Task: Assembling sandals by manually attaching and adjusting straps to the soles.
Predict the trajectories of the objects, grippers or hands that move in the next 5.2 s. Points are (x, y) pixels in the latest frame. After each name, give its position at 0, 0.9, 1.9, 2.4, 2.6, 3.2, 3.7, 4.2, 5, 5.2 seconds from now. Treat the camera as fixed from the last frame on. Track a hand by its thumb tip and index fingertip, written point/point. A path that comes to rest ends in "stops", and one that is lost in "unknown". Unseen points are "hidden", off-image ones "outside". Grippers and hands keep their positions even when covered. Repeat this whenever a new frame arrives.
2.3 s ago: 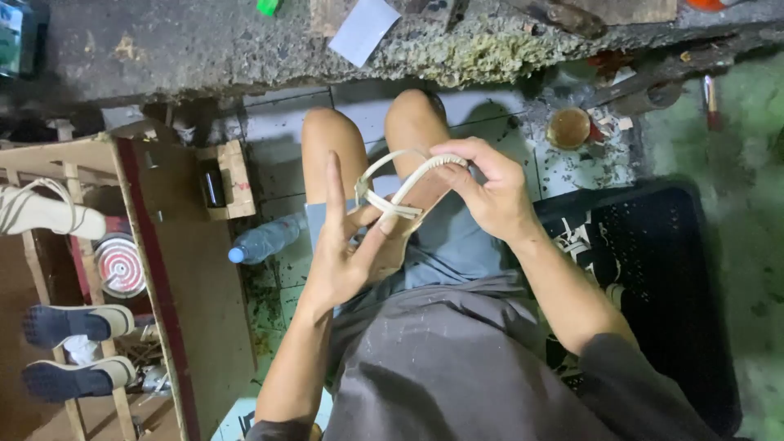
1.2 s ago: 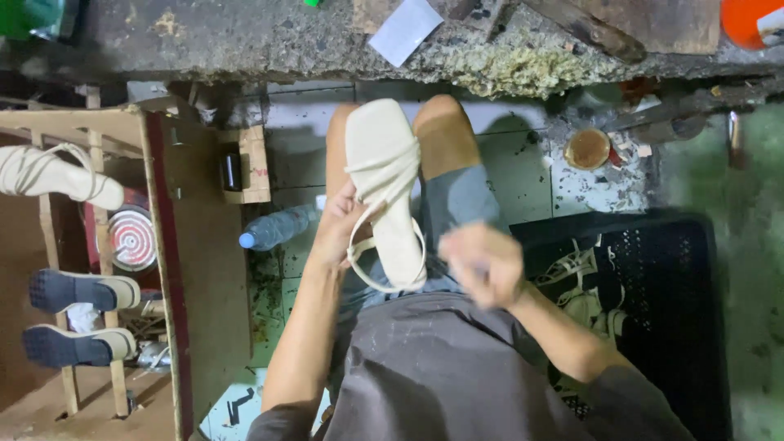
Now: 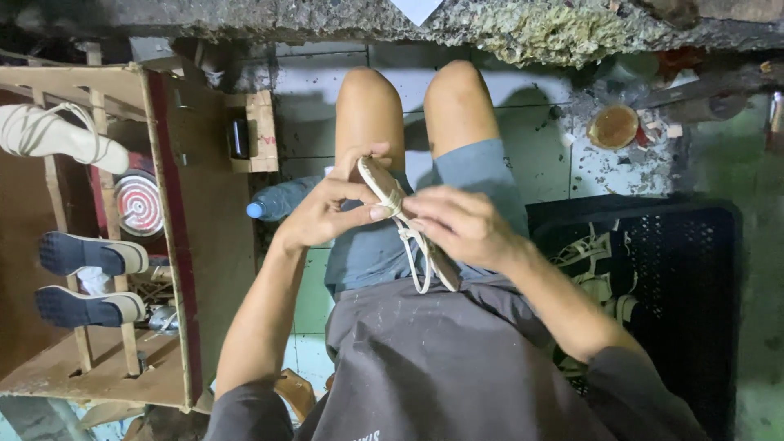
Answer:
cream strappy sandal upper with insole: (405, 222) (433, 217) (465, 213) (473, 216) (471, 218) (340, 181) (370, 179) (430, 150) (443, 156) (468, 114)
black sole with cream heel: (93, 255) (93, 255) (93, 255) (93, 255) (93, 255) (93, 255) (93, 255) (78, 254) (330, 200) (356, 169)
left hand: (391, 212)/(391, 210) (423, 208)/(426, 201) (465, 180)/(425, 114) (469, 164)/(458, 152) (471, 166)/(458, 156) (261, 168)/(257, 167) (235, 197)/(226, 186) (112, 250)/(95, 258) (278, 167)/(273, 159) (295, 143)/(279, 115)
right hand: (418, 212)/(403, 207) (440, 200)/(455, 205) (477, 163)/(487, 144) (492, 156)/(496, 144) (493, 158)/(484, 143) (453, 176)/(443, 163) (441, 181)/(444, 150) (510, 158)/(504, 144) (489, 175)/(492, 163) (513, 155)/(513, 140)

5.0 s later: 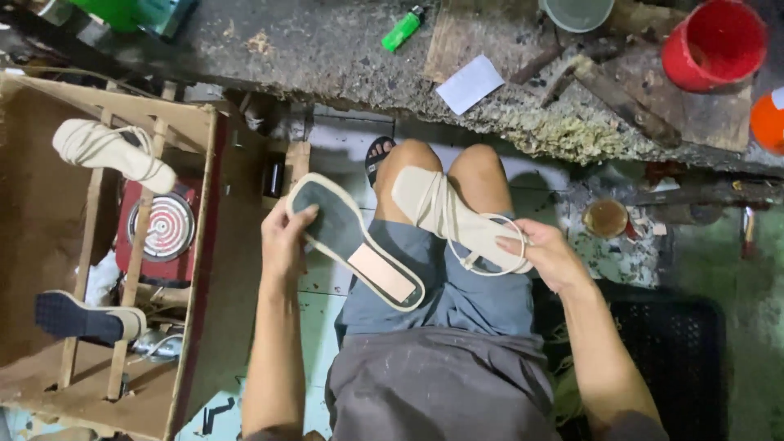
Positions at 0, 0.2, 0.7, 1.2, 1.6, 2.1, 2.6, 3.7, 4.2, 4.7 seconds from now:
cream strappy sandal upper with insole: (458, 220) (485, 189) (422, 208) (420, 202) (420, 204) (415, 206) (416, 212) (472, 259) (473, 264) (458, 272)
black sole with cream heel: (354, 244) (383, 220) hidden hidden hidden hidden hidden hidden hidden (459, 212)
left hand: (315, 208)/(311, 201) (336, 190)/(325, 165) (376, 188)/(352, 143) (377, 184)/(357, 141) (378, 188)/(358, 146) (364, 177)/(343, 152) (361, 181)/(346, 157) (450, 258)/(468, 249) (447, 271)/(458, 261) (447, 189)/(471, 206)
right hand: (498, 243)/(500, 232) (522, 228)/(522, 216) (468, 236)/(467, 226) (467, 228)/(462, 216) (467, 227)/(464, 214) (462, 223)/(459, 211) (467, 234)/(469, 238) (483, 212)/(491, 196) (492, 224)/(503, 212) (436, 271)/(480, 203)

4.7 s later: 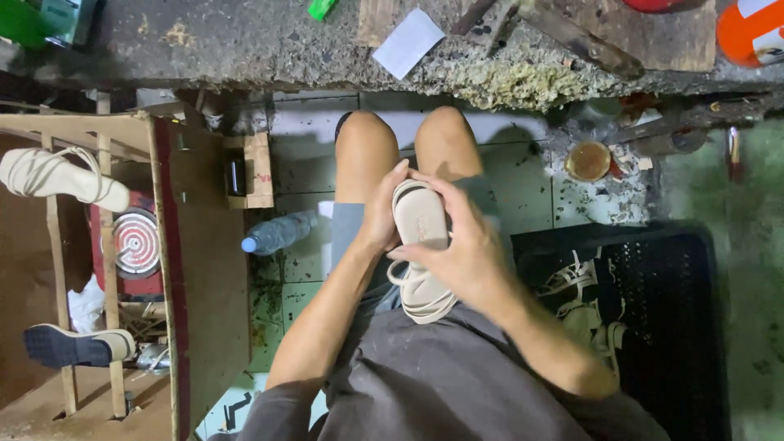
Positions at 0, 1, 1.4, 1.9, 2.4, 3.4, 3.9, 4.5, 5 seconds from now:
cream strappy sandal upper with insole: (423, 249) (406, 246) (385, 237) (401, 200) (407, 201) (399, 202) (403, 201) (412, 199) (418, 200)
black sole with cream heel: (414, 187) (396, 203) (394, 197) (392, 189) (404, 187) (391, 190) (395, 193) (404, 193) (408, 192)
left hand: (404, 163)/(433, 177) (385, 190)/(417, 199) (404, 230)/(398, 195) (348, 213)/(347, 185) (395, 216)/(389, 189) (380, 215)/(386, 195) (348, 174)/(371, 185) (393, 215)/(394, 192) (389, 212)/(396, 197)
right hand: (393, 254)/(429, 176) (381, 244)/(423, 202) (369, 236)/(400, 199) (453, 214)/(437, 171) (392, 218)/(392, 210) (401, 206)/(387, 192) (398, 214)/(403, 181) (404, 205)/(406, 187) (413, 210)/(421, 184)

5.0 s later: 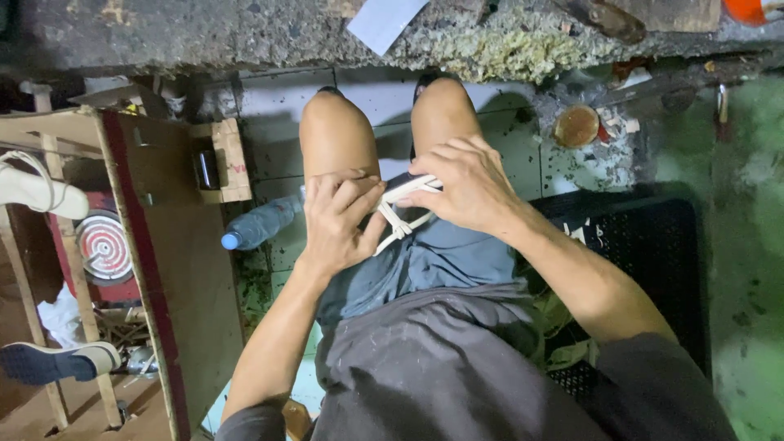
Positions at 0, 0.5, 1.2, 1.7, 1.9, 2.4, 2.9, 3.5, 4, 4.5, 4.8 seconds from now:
cream strappy sandal upper with insole: (409, 191) (409, 190) (407, 190) (408, 183) (402, 180) (409, 176) (404, 172) (416, 176) (426, 176) (482, 196) (438, 219)
black sole with cream heel: (398, 183) (401, 179) (398, 180) (396, 174) (393, 170) (404, 166) (396, 162) (407, 166) (413, 166) hidden hidden
left hand: (379, 206)/(385, 190) (395, 200)/(388, 180) (419, 189)/(406, 170) (411, 187)/(408, 170) (409, 182)/(407, 165) (418, 188)/(418, 157) (441, 162)/(441, 153) (454, 168)/(456, 155) (456, 174)/(454, 153) (484, 202)/(482, 183) (440, 214)/(432, 197)
right hand: (405, 201)/(411, 172) (428, 187)/(414, 169) (426, 193)/(412, 172) (422, 178)/(411, 170) (417, 177)/(418, 164) (441, 178)/(436, 158) (447, 161)/(446, 158) (465, 156)/(456, 152) (454, 168)/(453, 153) (487, 198)/(498, 179) (446, 211)/(445, 203)

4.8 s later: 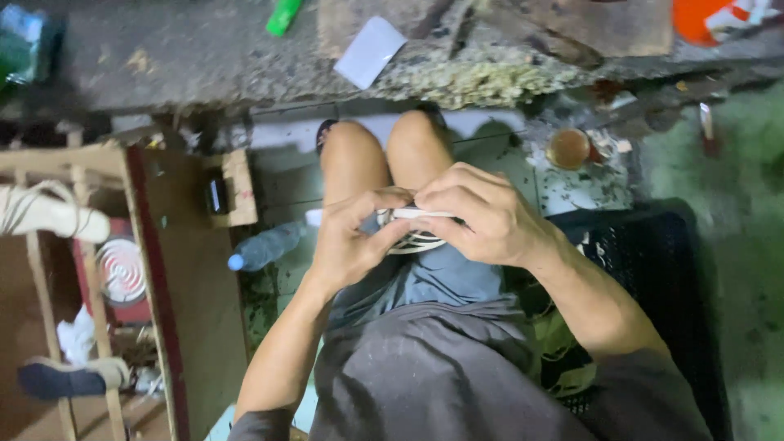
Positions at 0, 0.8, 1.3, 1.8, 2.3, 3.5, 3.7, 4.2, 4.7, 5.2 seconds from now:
cream strappy sandal upper with insole: (410, 223) (366, 258) (342, 261) (323, 253) (315, 240) (372, 228) (368, 227) (357, 226) (355, 226) (349, 221)
black sole with cream heel: hidden (377, 263) (337, 252) (330, 235) (320, 226) (378, 216) (373, 213) (366, 213) (379, 209) (354, 210)
left hand: (415, 220)/(408, 206) (362, 259)/(349, 243) (334, 261)/(321, 241) (311, 261)/(285, 249) (291, 250)/(263, 237) (326, 234)/(325, 214) (322, 236)/(323, 221) (323, 233)/(321, 216) (331, 225)/(330, 214) (310, 234)/(305, 219)
right hand: (413, 214)/(412, 207) (336, 273)/(338, 258) (316, 265)/(322, 255) (278, 265)/(280, 256) (255, 256)/(258, 240) (344, 225)/(335, 212) (338, 229)/(329, 213) (332, 218)/(327, 219) (338, 214)/(345, 213) (326, 224)/(318, 213)

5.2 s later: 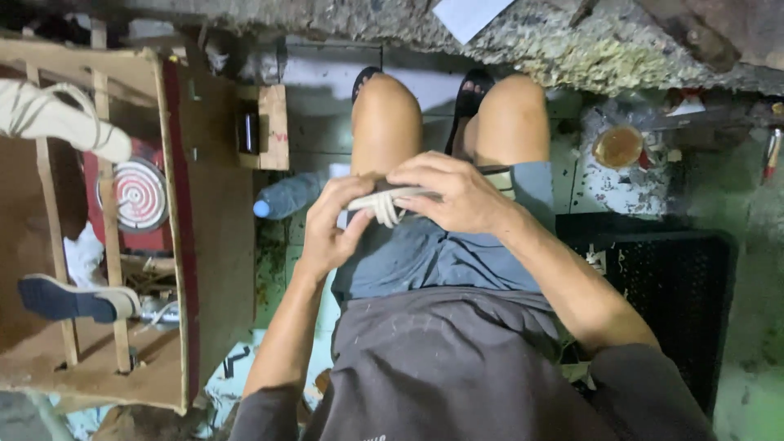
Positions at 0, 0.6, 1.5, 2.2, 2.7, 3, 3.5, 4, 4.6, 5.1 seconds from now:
cream strappy sandal upper with insole: (420, 198) (421, 200) (424, 205) (442, 205) (453, 200) (458, 196) (457, 192) (462, 192) (469, 202) (467, 198)
black sole with cream heel: (429, 187) (436, 188) (436, 190) (448, 190) (457, 185) (463, 185) (459, 182) (465, 182) (473, 189) (470, 187)
left hand: (373, 204)/(369, 187) (377, 198)/(376, 190) (387, 209)/(386, 190) (388, 213)/(388, 202) (397, 206)/(396, 191) (407, 205)/(403, 189) (446, 216)/(430, 176) (470, 198)/(437, 176) (488, 206)/(457, 184) (476, 211)/(457, 183)
right hand: (396, 198)/(389, 184) (389, 191)/(385, 192) (403, 193)/(393, 188) (412, 204)/(404, 193) (419, 207)/(420, 177) (434, 197)/(443, 179) (448, 199)/(465, 174) (472, 196)/(475, 178) (492, 212)/(486, 186) (481, 202)/(489, 187)

